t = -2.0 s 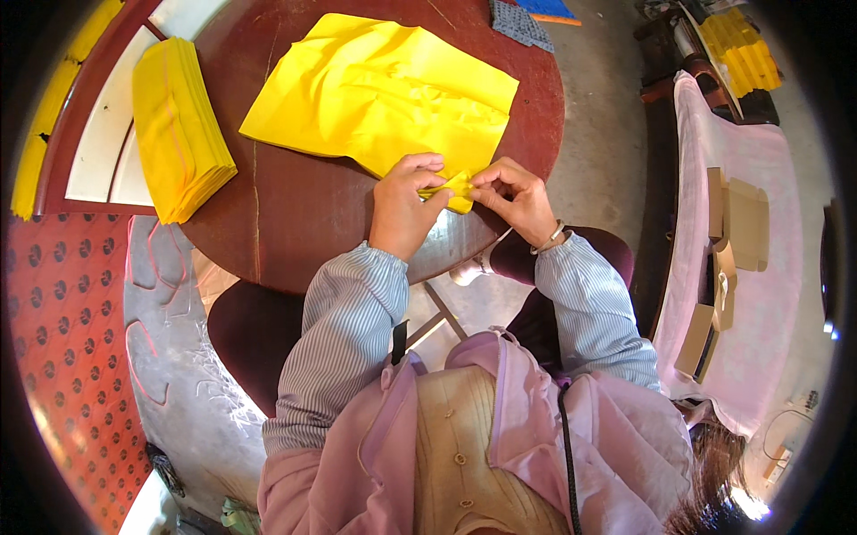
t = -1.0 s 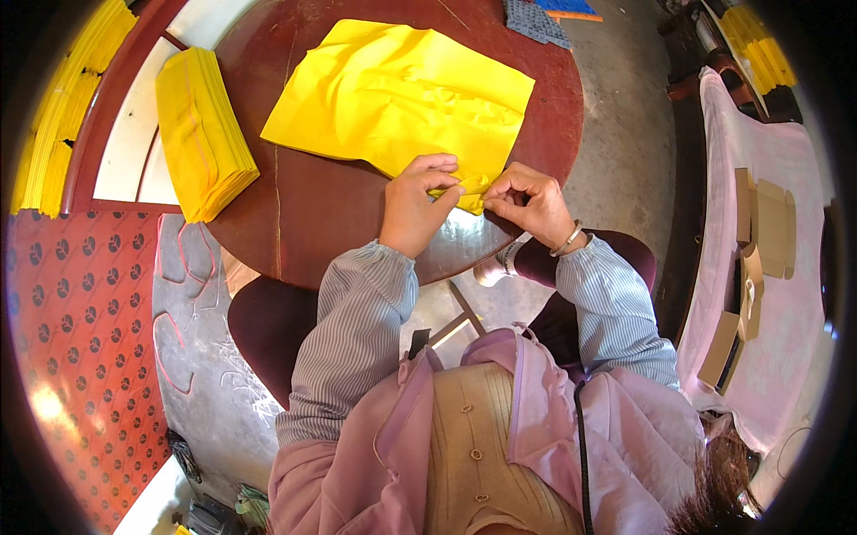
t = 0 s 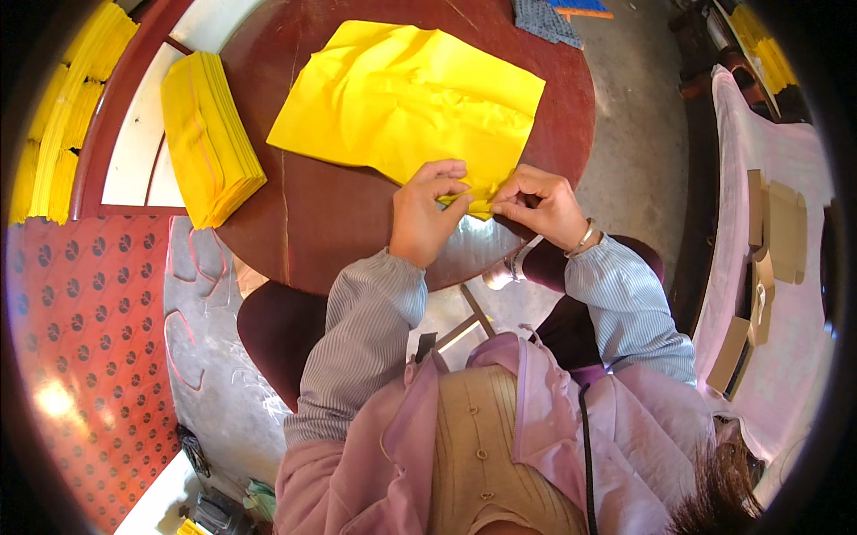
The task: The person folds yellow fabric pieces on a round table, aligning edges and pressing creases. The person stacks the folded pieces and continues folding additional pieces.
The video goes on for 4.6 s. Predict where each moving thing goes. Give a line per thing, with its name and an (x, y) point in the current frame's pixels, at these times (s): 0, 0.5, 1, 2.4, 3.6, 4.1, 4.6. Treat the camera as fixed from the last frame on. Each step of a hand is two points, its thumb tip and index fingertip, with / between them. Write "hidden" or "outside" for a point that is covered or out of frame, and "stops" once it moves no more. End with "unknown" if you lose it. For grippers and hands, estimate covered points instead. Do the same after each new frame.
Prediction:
left hand: (466, 200)/(462, 189) (466, 207)/(462, 196) (466, 198)/(462, 188) (466, 203)/(465, 188) (467, 188)/(462, 178) (471, 172)/(464, 162) (470, 183)/(465, 171)
right hand: (500, 200)/(503, 194) (543, 28)/(551, 21) (511, 219)/(509, 207) (499, 197)/(498, 190) (491, 193)/(496, 177) (508, 174)/(513, 163) (509, 198)/(507, 186)

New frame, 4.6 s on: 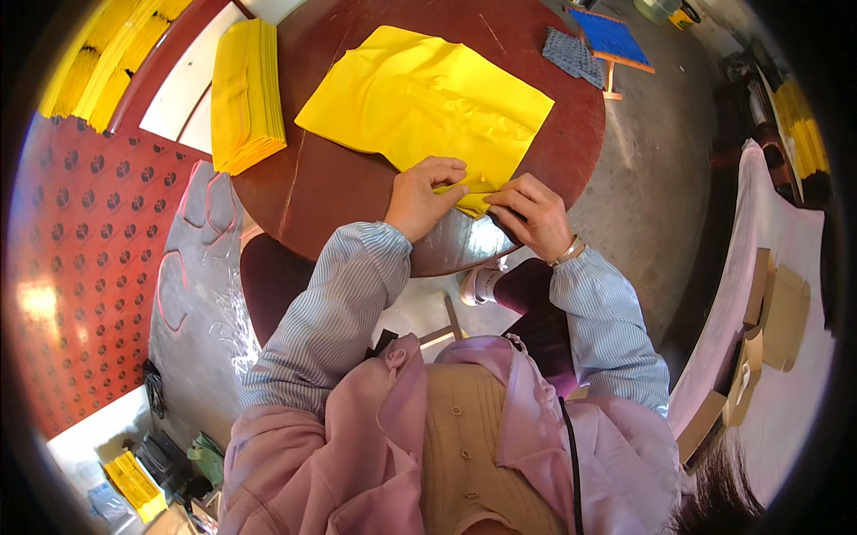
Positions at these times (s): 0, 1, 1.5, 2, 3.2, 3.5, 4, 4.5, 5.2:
yellow fabric piece: (428, 110) (424, 107) (420, 83) (400, 41) (422, 170) (427, 179) (428, 174) (428, 161) (425, 166)
pile of unfolded yellow fabric: (428, 110) (424, 107) (420, 83) (400, 40) (400, 32) stops
left hand: (463, 191)/(462, 180) (465, 194)/(464, 181) (485, 154)/(483, 138) (467, 71)/(464, 59) (393, 227)/(408, 191) (415, 243)/(442, 206) (330, 246)/(354, 204) (326, 213)/(287, 170) (323, 216)/(293, 167)
right hand: (495, 212)/(495, 200) (491, 201)/(497, 172) (500, 148)/(503, 137) (490, 64)/(493, 55) (530, 235)/(525, 225) (536, 242)/(523, 223) (536, 236)/(516, 221) (538, 204)/(548, 192) (540, 202)/(552, 189)

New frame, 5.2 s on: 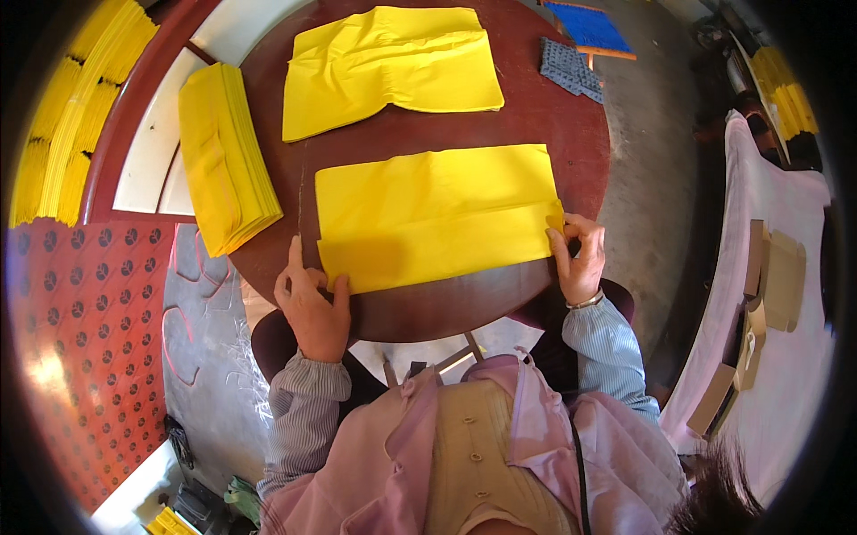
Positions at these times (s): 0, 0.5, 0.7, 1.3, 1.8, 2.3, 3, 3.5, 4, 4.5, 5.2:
yellow fabric piece: (438, 217) (437, 216) (436, 217) (438, 208) (441, 203) (443, 204) (438, 210) (439, 203) (441, 210) (429, 237) (422, 256)
left hand: (336, 281)/(295, 238) (339, 278)/(300, 237) (342, 277)/(312, 238) (366, 261)/(371, 233) (440, 248)/(398, 200) (418, 246)/(375, 204) (373, 272)/(337, 229) (440, 284)/(430, 226) (441, 290)/(419, 230) (414, 354)/(392, 302) (429, 311)/(433, 282)
right hand: (553, 233)/(565, 221) (554, 237)/(559, 226) (549, 238)/(549, 227) (543, 232)/(539, 220) (567, 227)/(565, 216) (473, 239)/(491, 189) (493, 243)/(506, 197) (494, 250)/(509, 199) (467, 254)/(490, 201) (484, 244)/(479, 192) (439, 265)/(402, 229)

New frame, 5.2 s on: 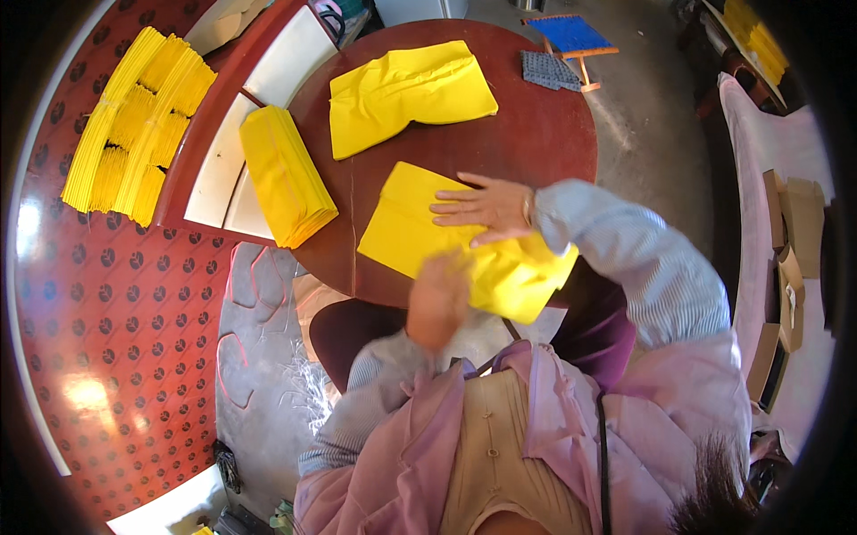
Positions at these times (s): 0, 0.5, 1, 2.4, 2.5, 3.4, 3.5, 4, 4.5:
yellow fabric piece: (455, 241) (454, 230) (466, 224) (471, 241) (472, 244) (478, 255) stops
left hand: (464, 280)/(464, 253) (440, 203)/(412, 171) (445, 204)/(409, 173) (431, 282)/(425, 236) (427, 290)/(422, 242) (401, 323)/(415, 302) (400, 320)/(412, 300) (407, 298)/(412, 273) (404, 298)/(410, 280)
right hand: (470, 246)/(435, 220) (465, 241)/(459, 198) (495, 219)/(500, 178) (568, 252)/(536, 223) (568, 249)/(537, 224) (569, 245)/(549, 226) (566, 241)/(548, 223) (565, 236)/(549, 219) (567, 234)/(550, 219)

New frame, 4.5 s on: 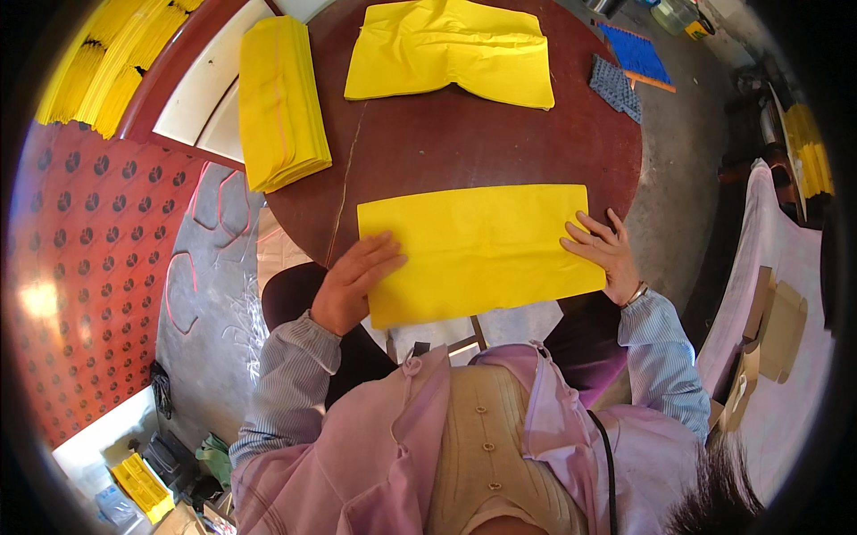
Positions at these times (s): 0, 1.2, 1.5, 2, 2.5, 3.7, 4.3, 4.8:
yellow fabric piece: (479, 251) (474, 226) (475, 226) (473, 227) (474, 225) (481, 210) (479, 209) (474, 210)
left hand: (382, 279)/(395, 263) (381, 260)/(346, 225) (378, 258)/(339, 223) (386, 261)/(346, 223) (383, 256)/(350, 219) (453, 232)/(422, 186) (458, 233)/(423, 185) (461, 232)/(426, 186)
right hand: (574, 264)/(563, 241) (578, 233)/(588, 234) (575, 233)/(589, 236) (579, 230)/(589, 233) (578, 230)/(589, 231) (570, 221)/(586, 212) (574, 218)/(596, 186) (539, 218)/(547, 182)

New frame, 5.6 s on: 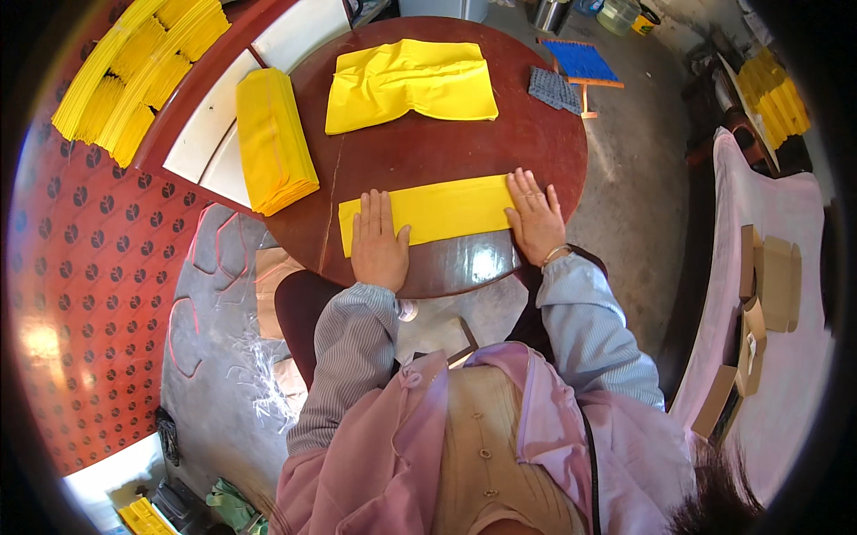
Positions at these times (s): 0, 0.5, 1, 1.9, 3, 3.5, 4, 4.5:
left hand: (408, 227)/(386, 192) (397, 229)/(375, 193) (390, 219)/(369, 185) (409, 243)/(403, 234) (412, 249)/(429, 231) (408, 256)/(408, 240) (406, 260)/(417, 241) (396, 262)/(394, 242)
right hand: (505, 210)/(507, 174) (455, 218)/(456, 180) (515, 199)/(519, 165) (492, 227)/(496, 221) (471, 234)/(454, 222) (508, 236)/(515, 231) (465, 251)/(448, 234) (480, 239)/(487, 236)

